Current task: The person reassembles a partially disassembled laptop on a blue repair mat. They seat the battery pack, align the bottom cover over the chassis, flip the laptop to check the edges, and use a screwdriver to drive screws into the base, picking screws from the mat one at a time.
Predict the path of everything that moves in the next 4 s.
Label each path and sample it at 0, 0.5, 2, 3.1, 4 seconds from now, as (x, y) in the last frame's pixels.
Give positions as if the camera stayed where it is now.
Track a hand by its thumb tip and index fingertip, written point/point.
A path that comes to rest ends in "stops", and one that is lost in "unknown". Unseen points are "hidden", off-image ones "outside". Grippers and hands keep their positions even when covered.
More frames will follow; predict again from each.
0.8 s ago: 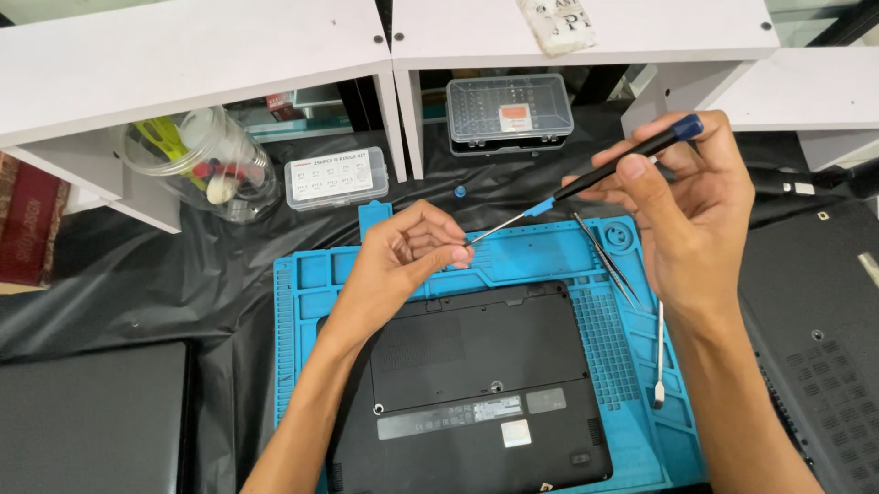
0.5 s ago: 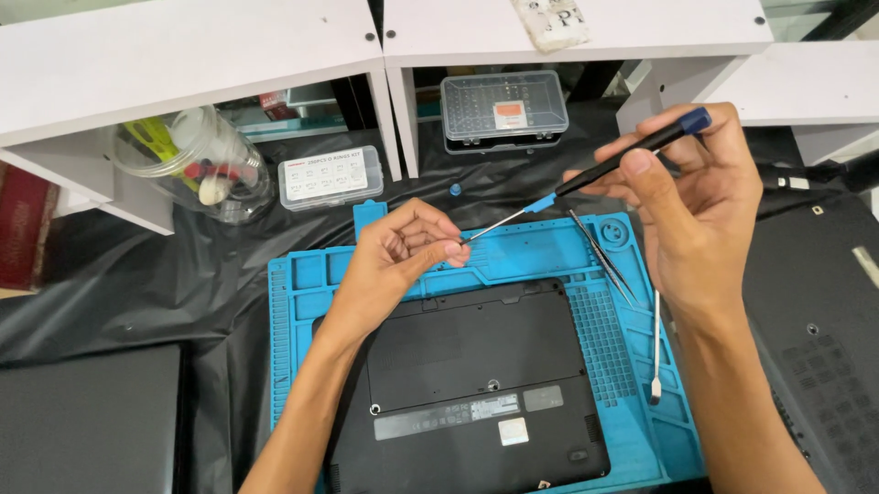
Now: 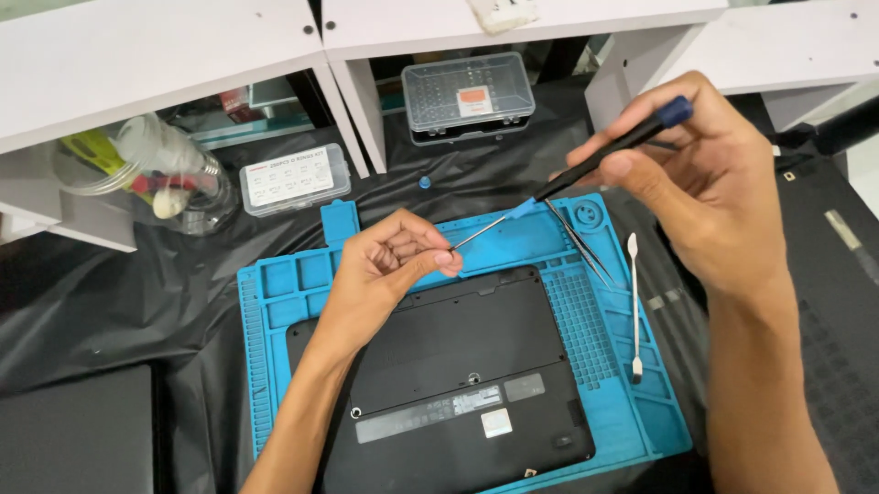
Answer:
black screwdriver with blue cap: (570, 177) (582, 174) (600, 204) (613, 202) (584, 215)
tiny black screw: (450, 250) (456, 256) hidden (524, 261) hidden
left hand: (446, 256)/(440, 248) (448, 256)/(446, 248) (585, 265)/(579, 210) (528, 268)/(520, 261) (546, 257)/(543, 232)
right hand: (610, 156)/(625, 123) (621, 152)/(646, 119) (597, 216)/(602, 193) (627, 206)/(632, 178) (595, 221)/(586, 197)

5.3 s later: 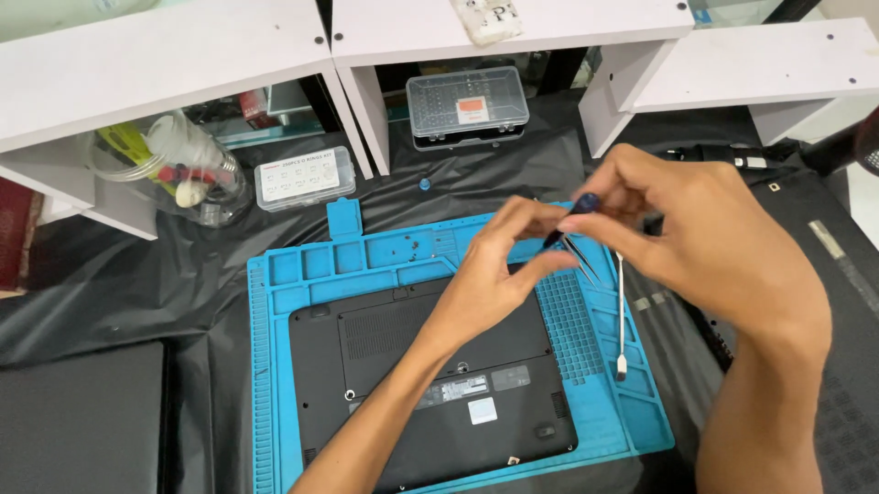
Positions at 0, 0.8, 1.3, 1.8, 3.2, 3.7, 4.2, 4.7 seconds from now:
black screwdriver with blue cap: (560, 232) (571, 226) (591, 172) (601, 175) (601, 179) (595, 181) (621, 157) (616, 204)
tiny black screw: hidden hidden hidden hidden hidden hidden (426, 217) (426, 251)
left hand: (561, 249)/(558, 229) (557, 243)/(561, 228) (371, 234)/(394, 225) (387, 241)/(400, 232) (391, 249)/(400, 239) (404, 245)/(402, 241) (416, 224)/(405, 207) (412, 252)/(406, 232)
right hand: (574, 229)/(589, 203) (576, 232)/(576, 206) (591, 186)/(587, 167) (602, 178)/(605, 162) (597, 185)/(601, 166) (591, 186)/(597, 168) (642, 149)/(657, 108) (658, 196)/(678, 164)

